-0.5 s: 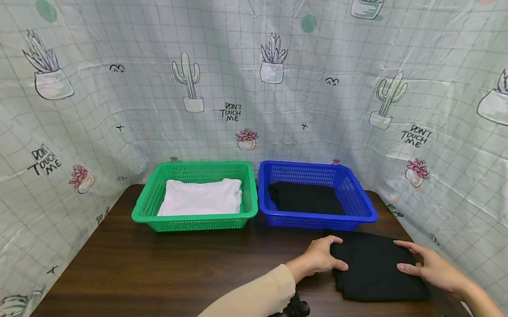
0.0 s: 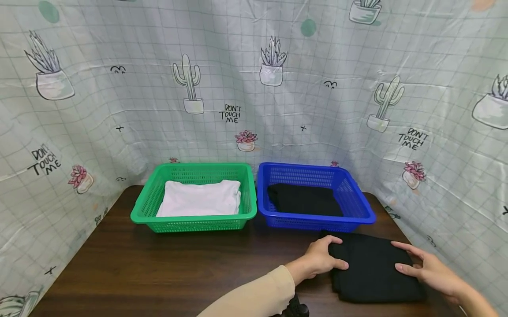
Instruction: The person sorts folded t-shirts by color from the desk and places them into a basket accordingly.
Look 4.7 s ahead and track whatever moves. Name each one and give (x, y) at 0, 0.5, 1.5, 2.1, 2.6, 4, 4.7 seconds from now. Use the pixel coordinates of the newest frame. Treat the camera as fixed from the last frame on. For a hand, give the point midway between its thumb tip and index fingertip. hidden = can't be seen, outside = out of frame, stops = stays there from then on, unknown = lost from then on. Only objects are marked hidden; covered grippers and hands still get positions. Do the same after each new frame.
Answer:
folded black t-shirt: (375, 267) (378, 270) (343, 203) (310, 190) (308, 194) stops
left hand: (346, 253) (353, 252) (318, 187) (290, 176) (291, 184) (289, 191) (291, 190)
right hand: (395, 251) (394, 250) (365, 187) (331, 178) (328, 184) (323, 192) (323, 192)

